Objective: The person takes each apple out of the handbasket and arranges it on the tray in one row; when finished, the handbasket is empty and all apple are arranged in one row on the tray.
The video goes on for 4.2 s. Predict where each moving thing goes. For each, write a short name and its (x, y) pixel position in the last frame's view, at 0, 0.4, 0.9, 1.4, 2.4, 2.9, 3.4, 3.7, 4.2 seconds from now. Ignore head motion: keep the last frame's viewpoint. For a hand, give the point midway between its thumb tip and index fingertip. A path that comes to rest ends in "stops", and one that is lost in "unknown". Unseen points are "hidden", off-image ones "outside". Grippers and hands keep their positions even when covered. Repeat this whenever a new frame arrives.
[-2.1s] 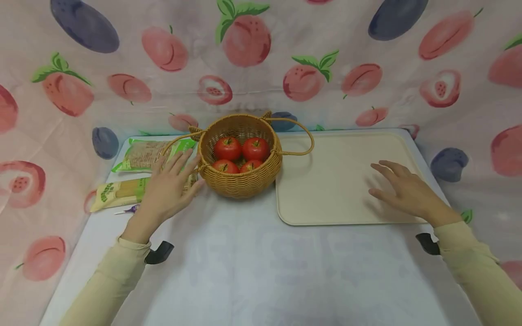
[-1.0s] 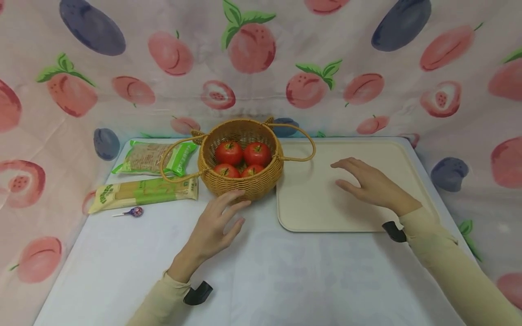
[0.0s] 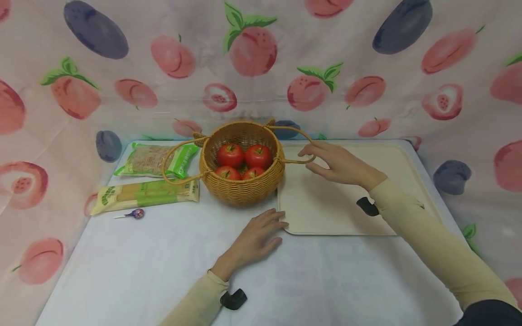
right hand: (305, 163) (286, 155) (264, 159) (251, 170) (251, 175) unknown

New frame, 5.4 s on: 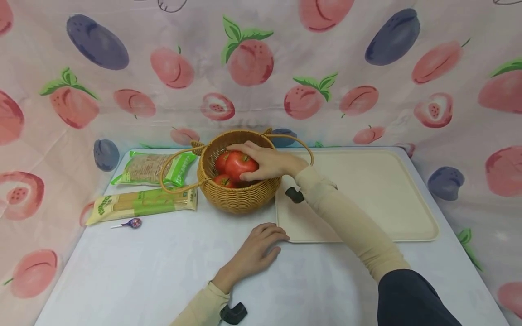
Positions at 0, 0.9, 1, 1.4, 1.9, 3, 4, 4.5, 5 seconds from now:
red apple: (241, 166) (253, 158) (253, 157) (262, 156) (287, 154) (316, 132) (321, 136) (320, 146) (326, 155)
right hand: (235, 163) (247, 155) (249, 155) (261, 154) (285, 158) (310, 155) (328, 151) (328, 155) (329, 161)

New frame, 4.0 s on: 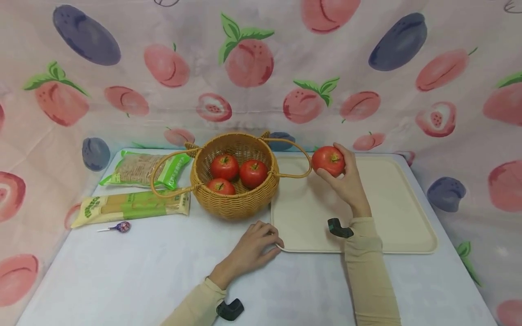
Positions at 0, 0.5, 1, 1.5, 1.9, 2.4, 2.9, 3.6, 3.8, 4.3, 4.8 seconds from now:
red apple: (328, 162) (323, 163) (329, 171) (328, 174) stops
right hand: (327, 157) (327, 162) (327, 167) (329, 169) (334, 163) (325, 159) (305, 160) (284, 157) (279, 158) (264, 160) (252, 169)

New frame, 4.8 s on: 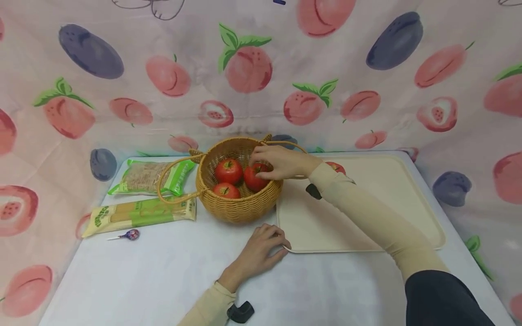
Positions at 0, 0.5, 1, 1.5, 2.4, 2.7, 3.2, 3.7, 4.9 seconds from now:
red apple: (256, 177) (256, 177) (254, 179) (254, 182) (250, 185) (247, 186) (243, 183) (242, 181) (251, 171)
right hand: (255, 172) (252, 180) (252, 184) (253, 186) (249, 190) (244, 191) (241, 187) (238, 184) (244, 173)

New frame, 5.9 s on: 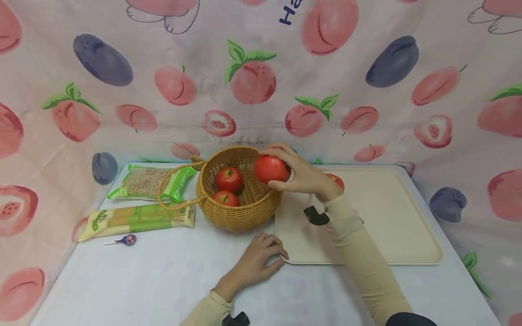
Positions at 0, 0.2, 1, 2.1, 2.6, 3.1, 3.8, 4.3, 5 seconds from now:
red apple: (271, 169) (279, 168) (305, 175) (330, 179) (341, 179) (348, 180) (358, 182) (358, 187) (358, 187)
right hand: (266, 170) (273, 169) (299, 172) (323, 178) (332, 178) (341, 179) (355, 178) stops

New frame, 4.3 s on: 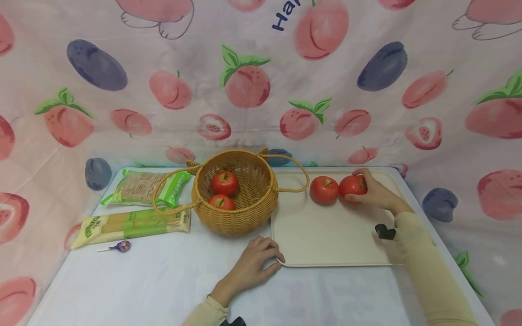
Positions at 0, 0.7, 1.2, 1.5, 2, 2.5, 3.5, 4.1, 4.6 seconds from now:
right hand: (351, 184) (349, 183) (350, 183) (351, 183) (350, 177) (330, 175) (286, 174) (263, 181) (250, 190)

